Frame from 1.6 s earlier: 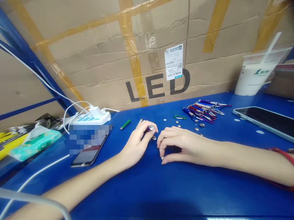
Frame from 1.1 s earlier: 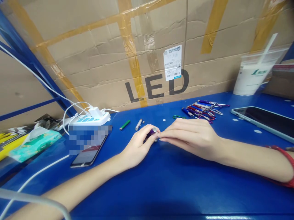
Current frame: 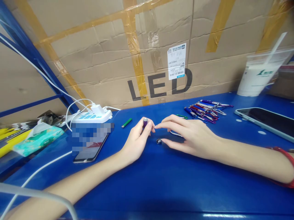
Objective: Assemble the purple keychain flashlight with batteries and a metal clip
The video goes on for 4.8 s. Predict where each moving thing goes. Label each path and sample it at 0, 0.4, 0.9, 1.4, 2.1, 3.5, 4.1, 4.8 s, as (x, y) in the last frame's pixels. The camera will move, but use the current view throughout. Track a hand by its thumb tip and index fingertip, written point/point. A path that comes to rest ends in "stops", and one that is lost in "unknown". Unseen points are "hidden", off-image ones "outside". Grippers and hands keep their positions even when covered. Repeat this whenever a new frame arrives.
purple flashlight body: (145, 125) (139, 121) (140, 123) (141, 125) (140, 125) (148, 127) (149, 128) (139, 123)
left hand: (152, 121)/(154, 130) (144, 115)/(148, 125) (142, 115)/(147, 124) (143, 116)/(147, 125) (141, 116)/(147, 125) (153, 124)/(155, 134) (155, 124)/(155, 134) (142, 116)/(147, 125)
right hand: (164, 139)/(156, 128) (162, 150)/(153, 144) (158, 164)/(145, 145) (162, 175)/(142, 152) (162, 174)/(143, 153) (162, 174)/(144, 152) (162, 172)/(144, 152) (160, 141)/(153, 141)

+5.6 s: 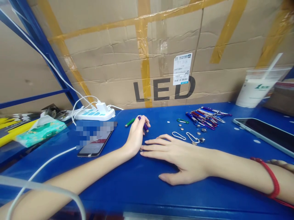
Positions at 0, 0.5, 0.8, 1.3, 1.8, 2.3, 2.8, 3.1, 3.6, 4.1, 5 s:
purple flashlight body: (143, 123) (144, 124) (145, 125) (146, 126) (147, 126) (147, 126) (155, 130) (156, 131) (157, 132) (154, 129) (143, 121)
silver button battery: (141, 150) (144, 151) (146, 152) (153, 150) (156, 146) (159, 146) (162, 130) (161, 129) hidden hidden hidden
left hand: (144, 115)/(148, 123) (146, 117)/(150, 125) (148, 116)/(151, 125) (149, 117)/(152, 126) (151, 117)/(152, 127) (152, 117)/(153, 128) (162, 130)/(164, 137) (163, 132)/(164, 138) (162, 134)/(163, 139) (160, 129)/(157, 136) (148, 118)/(151, 125)
right hand: (161, 178)/(141, 155) (162, 176)/(142, 160) (158, 157)/(147, 155) (159, 150)/(154, 151) (160, 147)/(156, 147) (160, 146)/(160, 147) (167, 131)/(161, 131) (166, 131)/(161, 130) (166, 134)/(163, 134) (163, 137)/(161, 133) (168, 123)/(165, 124)

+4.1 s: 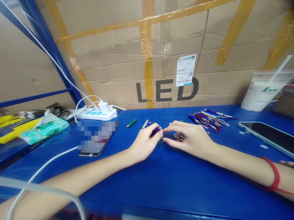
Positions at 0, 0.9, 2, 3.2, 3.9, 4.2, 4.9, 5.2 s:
purple flashlight body: (156, 131) (145, 122) (148, 123) (152, 129) (155, 130) (156, 133) (158, 134) (159, 134)
silver flashlight end cap: (162, 141) (162, 141) (162, 141) (162, 145) (165, 134) (165, 133) (166, 136) (166, 136)
left hand: (162, 130)/(159, 137) (151, 119)/(153, 126) (154, 120)/(156, 128) (159, 129)/(162, 132) (160, 132)/(163, 135) (161, 135)/(161, 140) (161, 138)/(162, 143) (161, 138)/(162, 143)
right hand: (165, 138)/(164, 134) (170, 125)/(167, 125) (164, 141)/(158, 136) (166, 145)/(163, 144) (168, 137)/(166, 136) (169, 135)/(167, 134) (168, 137)/(165, 135) (168, 137)/(165, 135)

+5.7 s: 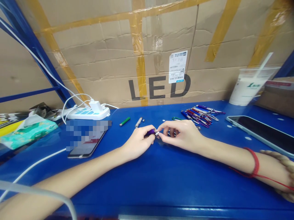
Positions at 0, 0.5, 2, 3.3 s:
purple flashlight body: (151, 132) (153, 137) (152, 135) (154, 140)
silver flashlight end cap: (157, 133) (158, 138) (157, 135) (158, 139)
left hand: (152, 136)/(155, 141) (153, 139)/(155, 143) (154, 138)/(157, 141) (152, 141)/(154, 147)
right hand: (160, 134)/(158, 133) (160, 138)/(158, 137) (162, 136)/(160, 135) (162, 141)/(167, 147)

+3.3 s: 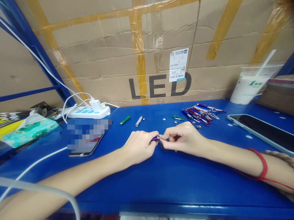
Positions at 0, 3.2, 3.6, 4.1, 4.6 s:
purple flashlight body: (155, 139) hidden hidden hidden (146, 117)
left hand: (153, 140)/(154, 145) (145, 115)/(149, 125) (142, 108)/(148, 123) (144, 110)/(148, 124) (146, 117)/(151, 124)
right hand: (162, 139)/(167, 145) (142, 108)/(142, 109) (142, 114)/(140, 117) (142, 115)/(147, 121) (144, 112)/(150, 116)

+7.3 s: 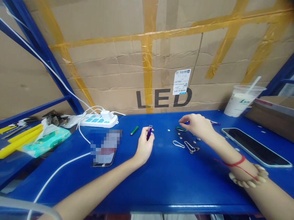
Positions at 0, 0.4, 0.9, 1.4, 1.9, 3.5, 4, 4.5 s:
blue carabiner clip: (187, 123) (195, 117) hidden hidden hidden hidden hidden hidden
small open cardboard box: (272, 116) (272, 116) (272, 116) (272, 116) (272, 116) hidden outside outside
right hand: (182, 123)/(180, 123) (192, 117)/(188, 115) (190, 116)/(187, 115) (202, 104)/(199, 103) (210, 112)/(206, 111) unknown

